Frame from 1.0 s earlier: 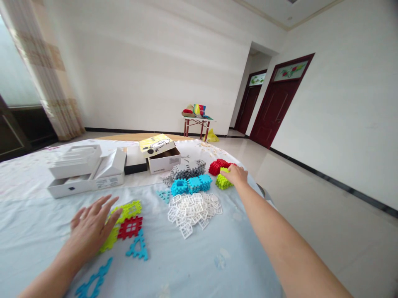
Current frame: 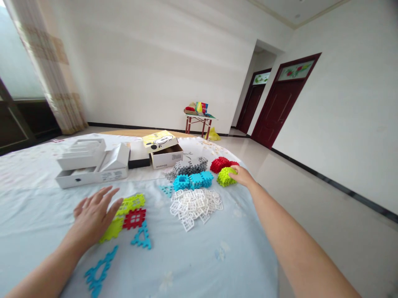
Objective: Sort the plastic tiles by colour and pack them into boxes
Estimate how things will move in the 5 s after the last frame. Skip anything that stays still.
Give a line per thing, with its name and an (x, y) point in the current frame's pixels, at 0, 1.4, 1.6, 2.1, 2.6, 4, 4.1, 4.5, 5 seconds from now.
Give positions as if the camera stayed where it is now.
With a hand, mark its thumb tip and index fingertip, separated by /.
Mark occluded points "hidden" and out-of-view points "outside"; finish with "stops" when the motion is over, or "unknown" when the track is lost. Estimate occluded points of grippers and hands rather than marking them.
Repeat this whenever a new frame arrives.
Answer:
blue triangular tile: (142, 237) (168, 193) (170, 186) hidden hidden hidden hidden hidden hidden
blue triangular tile: (100, 271) (100, 271) (100, 271) (100, 271) (126, 232) hidden hidden hidden hidden
red square window tile: (134, 219) (134, 219) (134, 219) (134, 219) (134, 219) (134, 221) (135, 220) (147, 233) (148, 231)
left hand: (118, 201)/(119, 190) (103, 201)/(106, 196) (103, 201)/(107, 196) (101, 201)/(105, 197) stops
right hand: (230, 174)/(230, 168) (166, 203)/(164, 196) (168, 190)/(168, 184) (118, 258)/(105, 257) (136, 236)/(132, 230) (138, 230)/(138, 227) (138, 227)/(137, 226) (149, 212)/(147, 208) (152, 245)/(154, 224)

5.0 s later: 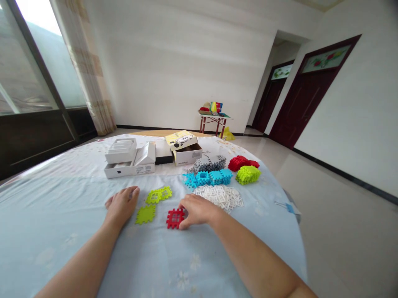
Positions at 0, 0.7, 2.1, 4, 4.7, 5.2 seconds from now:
red square window tile: (176, 218) (254, 155) hidden hidden hidden hidden
lime green window tile: (154, 197) (154, 197) (155, 198) (257, 163) hidden hidden
right hand: (180, 230)/(180, 212) (251, 159)/(256, 158) (163, 202)/(157, 195) (256, 167)/(258, 160) (254, 164)/(251, 160) (179, 195)/(175, 189)

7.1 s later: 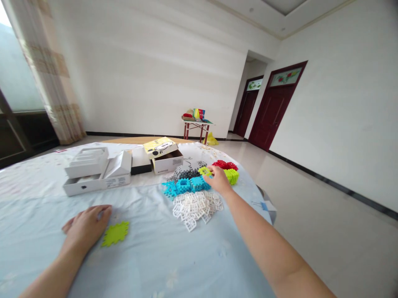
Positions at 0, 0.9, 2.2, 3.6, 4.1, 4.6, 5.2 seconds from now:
solid lime green square tile: (116, 233) (116, 233) (143, 225) (225, 172) hidden hidden hidden
right hand: (205, 176)/(206, 168) (197, 182)/(195, 177) (144, 233)/(144, 219) (225, 171)/(228, 168) (192, 200)/(189, 199) (182, 218)/(177, 219) (209, 199)/(208, 202)

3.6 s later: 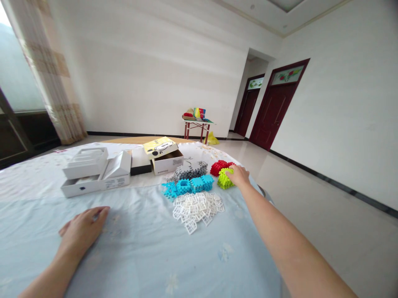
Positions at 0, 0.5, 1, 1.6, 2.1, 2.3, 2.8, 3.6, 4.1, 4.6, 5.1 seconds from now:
left hand: (107, 209)/(107, 210) (107, 210)/(109, 212) (138, 218)/(142, 221) (147, 224)/(153, 225) (151, 231)/(152, 228) (154, 231)/(153, 229) (155, 231)/(153, 230) (154, 232)/(152, 234) (154, 233)/(150, 229) (155, 233)/(150, 234) (154, 234)/(150, 235)
right hand: (226, 172)/(229, 169) (193, 202)/(189, 201) (182, 221)/(177, 221) (210, 200)/(209, 204) (221, 191)/(217, 196) (215, 196)/(211, 201) (208, 204)/(204, 208) (211, 242)/(207, 245) stops

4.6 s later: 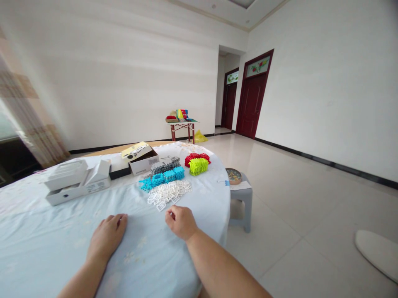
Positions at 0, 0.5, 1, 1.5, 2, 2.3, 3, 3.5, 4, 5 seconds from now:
left hand: (127, 216)/(126, 220) (127, 217)/(126, 221) (127, 219)/(127, 220) (126, 220)/(127, 221) (126, 220)/(127, 221) (126, 220)/(128, 221) (125, 221)/(128, 222) (125, 221)/(128, 222) (125, 222)/(128, 222) (127, 184)/(128, 180)
right hand: (168, 213)/(167, 217) (169, 214)/(167, 216) (169, 213)/(167, 216) (168, 214)/(167, 217) (168, 215)/(167, 219) (169, 215)/(167, 219) (167, 216)/(167, 221) (168, 216)/(167, 221) (167, 217)/(167, 223) (141, 218)/(141, 226)

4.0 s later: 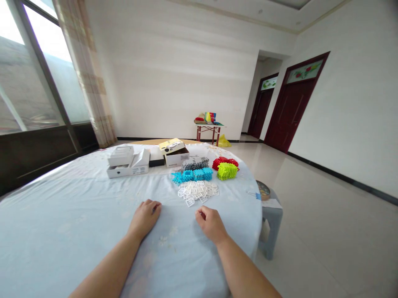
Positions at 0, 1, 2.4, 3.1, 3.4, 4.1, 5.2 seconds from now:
shallow black box: (157, 159) (157, 159) (153, 184) (149, 195) (150, 199) (154, 200) (156, 198)
white cardboard insert: (156, 153) (156, 153) (156, 153) (156, 153) (156, 153) (170, 189) (145, 253)
left hand: (160, 206)/(161, 207) (163, 172)/(163, 170) (148, 186)/(139, 187) (129, 206)/(132, 185) (123, 214)/(133, 187) (129, 212)/(136, 188) (133, 210)/(138, 188)
right hand: (198, 213)/(197, 219) (176, 207)/(175, 214) (178, 210)/(178, 217) (180, 208)/(180, 215) (180, 193)/(178, 192) (179, 178)/(183, 174) (158, 230)/(159, 226)

